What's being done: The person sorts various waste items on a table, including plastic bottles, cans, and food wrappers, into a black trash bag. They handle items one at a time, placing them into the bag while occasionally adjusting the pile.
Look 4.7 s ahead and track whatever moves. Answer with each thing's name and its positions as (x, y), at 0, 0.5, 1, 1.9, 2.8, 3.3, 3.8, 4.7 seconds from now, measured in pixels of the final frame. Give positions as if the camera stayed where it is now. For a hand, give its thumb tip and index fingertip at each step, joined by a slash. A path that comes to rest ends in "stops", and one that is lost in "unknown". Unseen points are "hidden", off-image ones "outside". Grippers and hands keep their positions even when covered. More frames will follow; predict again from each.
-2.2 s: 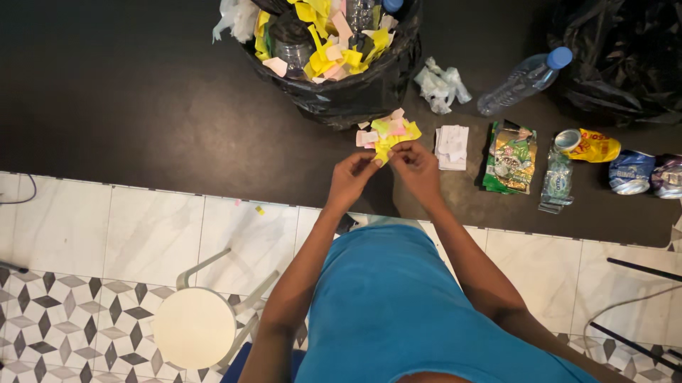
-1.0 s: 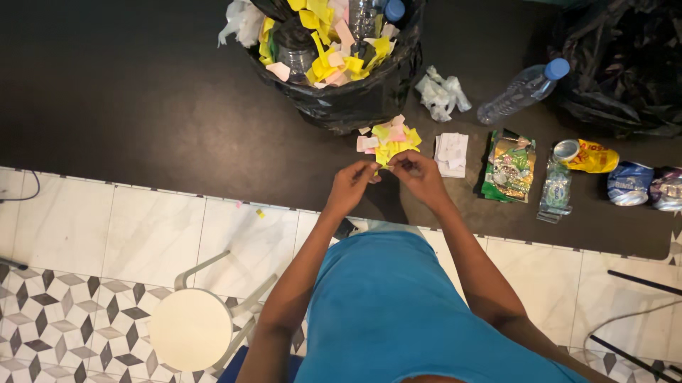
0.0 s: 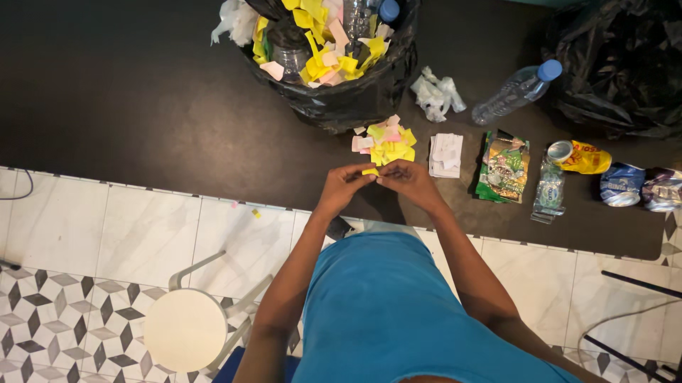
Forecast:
small yellow paper scrap: (370, 171) (373, 169) (384, 139) hidden hidden hidden hidden hidden
folded yellow paper scrap: hidden hidden hidden hidden (347, 65) (343, 61) (360, 105) (388, 178)
left hand: (372, 178)/(373, 166) (369, 177)/(370, 166) (363, 172)/(357, 155) (371, 167)/(363, 141) (349, 103)/(312, 63) (352, 110)/(313, 66) (353, 127)/(336, 100) (381, 178)/(389, 177)
right hand: (380, 182)/(381, 176) (388, 172)/(386, 165) (389, 144)/(392, 139) (409, 139)/(412, 131) (345, 72)/(344, 60) (356, 53)/(356, 46) (374, 100)/(377, 92) (398, 179)/(397, 172)

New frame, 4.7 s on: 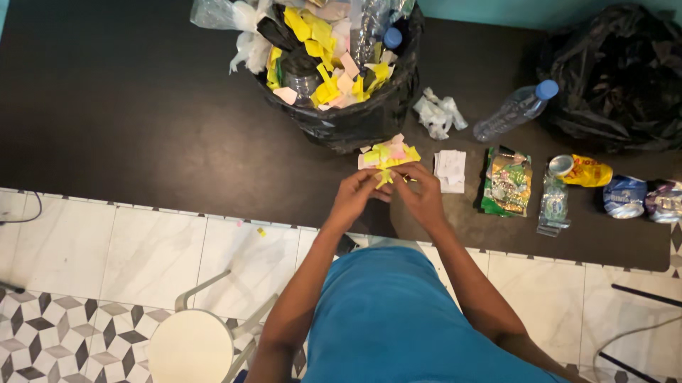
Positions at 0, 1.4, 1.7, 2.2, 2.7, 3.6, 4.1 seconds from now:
folded yellow paper scrap: (385, 177) (381, 181) (380, 176) (390, 148) (389, 149) hidden hidden
left hand: (378, 177)/(386, 176) (373, 181)/(372, 176) (372, 176)/(370, 172) (367, 175)/(365, 167) (364, 179)/(362, 170) (385, 170)/(384, 156) (350, 125)/(323, 88)
right hand: (395, 177)/(394, 170) (389, 185)/(387, 178) (393, 181)/(388, 173) (397, 151)/(396, 145) (397, 149)/(392, 140) (420, 142)/(420, 133) (371, 93)/(372, 79)

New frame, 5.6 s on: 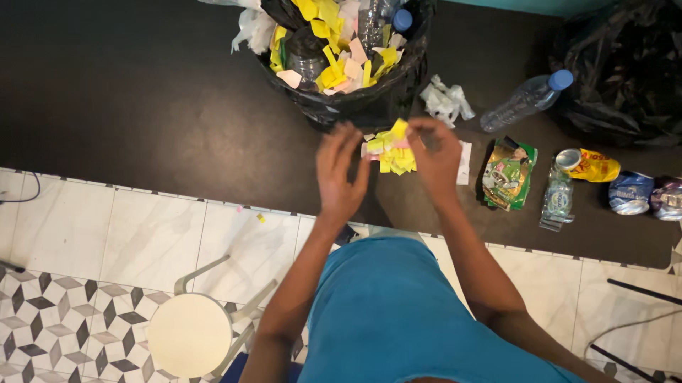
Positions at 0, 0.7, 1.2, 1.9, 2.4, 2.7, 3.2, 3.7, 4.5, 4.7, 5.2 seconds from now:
short yellow paper strip: (399, 130) (376, 175) (378, 181) (369, 166) (364, 161) stops
narrow yellow paper strip: (329, 54) (329, 54) (329, 54) (329, 54) (329, 54) (329, 54) (329, 54) (329, 54) (337, 55) (352, 58) (392, 130)
left hand: (367, 156)/(356, 132) (370, 178)/(372, 171) (368, 184)/(370, 176) (363, 166)/(364, 161) (366, 170)/(363, 155) (363, 173)/(366, 159) (368, 163)/(368, 149) (345, 111)/(313, 71) (345, 123)/(312, 80) (347, 123)/(311, 79) (361, 162)/(356, 147)
right hand: (411, 132)/(413, 125) (381, 184)/(383, 173) (387, 181)/(389, 175) (394, 182)/(393, 176) (387, 191)/(382, 174) (379, 187)/(373, 164) (387, 161)/(383, 146) (345, 82)/(341, 68) (346, 67)/(342, 56) (355, 72)/(355, 64) (398, 147)/(398, 134)

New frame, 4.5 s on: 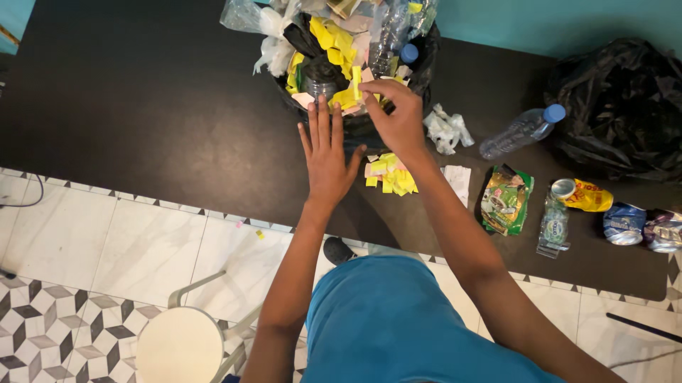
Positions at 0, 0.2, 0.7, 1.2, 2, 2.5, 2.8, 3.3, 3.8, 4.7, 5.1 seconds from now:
narrow yellow paper strip: (356, 82) (370, 86) (405, 153) (388, 195) (384, 196) (384, 191) (389, 175) (394, 173) hidden hidden hidden
folded yellow paper strip: (385, 103) (385, 103) (385, 103) (385, 103) (385, 103) (385, 103) (385, 103) (385, 103) (385, 103) (355, 93) (343, 89)
left hand: (362, 147)/(334, 106) (364, 147)/(333, 106) (376, 185)/(372, 171) (382, 198)/(382, 190) (381, 193)/(382, 195) (381, 193)/(380, 189) (374, 190)/(372, 182) (378, 195)/(376, 184) (370, 160)/(361, 136) (353, 136)/(311, 97) (352, 137)/(311, 99)
right hand: (368, 96)/(364, 86) (376, 101)/(377, 94) (413, 172)/(412, 160) (396, 204)/(395, 183) (393, 206)/(392, 201) (392, 194)/(395, 189) (398, 185)/(399, 180) (405, 182)/(405, 176) (416, 141)/(419, 133) (347, 101)/(344, 91) (347, 102)/(348, 96)

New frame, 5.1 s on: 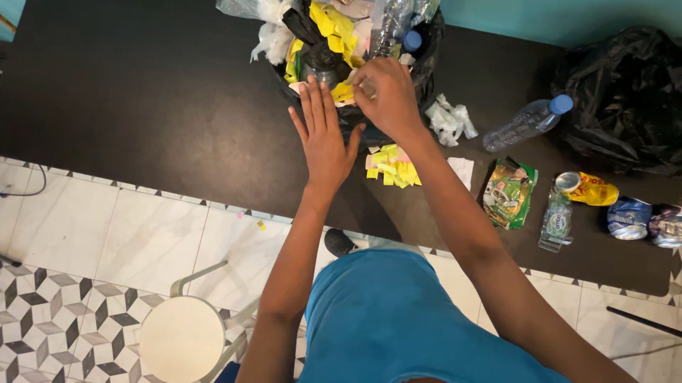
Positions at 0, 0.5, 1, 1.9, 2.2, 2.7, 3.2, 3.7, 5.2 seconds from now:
folded yellow paper strip: (353, 78) (374, 81) (390, 164) (396, 193) (394, 197) (390, 192) (388, 164) (395, 162) hidden
left hand: (362, 126)/(321, 86) (362, 130)/(320, 93) (391, 173)/(383, 157) (389, 198)/(394, 195) (394, 203)/(396, 198) (394, 204)/(388, 191) (384, 191)/(379, 180) (383, 192)/(377, 179) (368, 142)/(329, 105)
right hand: (357, 90)/(358, 84) (387, 92)/(391, 86) (405, 174)/(407, 164) (407, 196)/(402, 196) (406, 196)/(405, 189) (402, 193)/(402, 189) (397, 163)/(400, 161) (407, 167)/(406, 163) (360, 110)/(350, 97)

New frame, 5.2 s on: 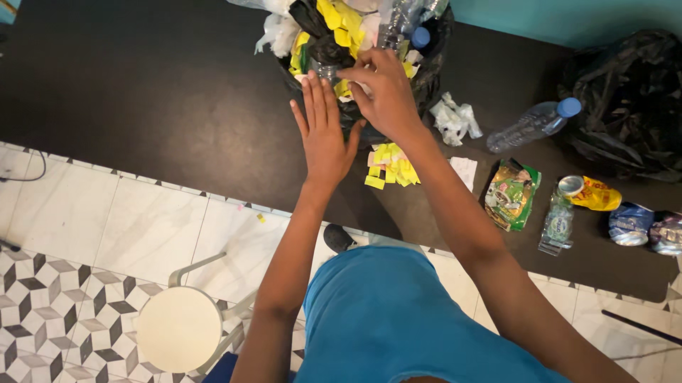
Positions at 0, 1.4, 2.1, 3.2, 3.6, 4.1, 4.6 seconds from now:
yellow paper scrap: hidden (389, 93) (401, 188) (398, 198) (396, 191) (399, 164) (394, 162)
left hand: (361, 121)/(323, 82) (366, 128)/(329, 90) (394, 189)/(396, 180) (397, 201)/(396, 177) (397, 197)/(395, 183) (379, 187)/(375, 177) (380, 186)/(375, 165)
right hand: (352, 87)/(343, 74) (398, 93)/(401, 90) (403, 201)/(406, 193) (407, 203)/(407, 200) (408, 199)/(409, 197) (407, 167)/(407, 164) (407, 158)/(407, 153)

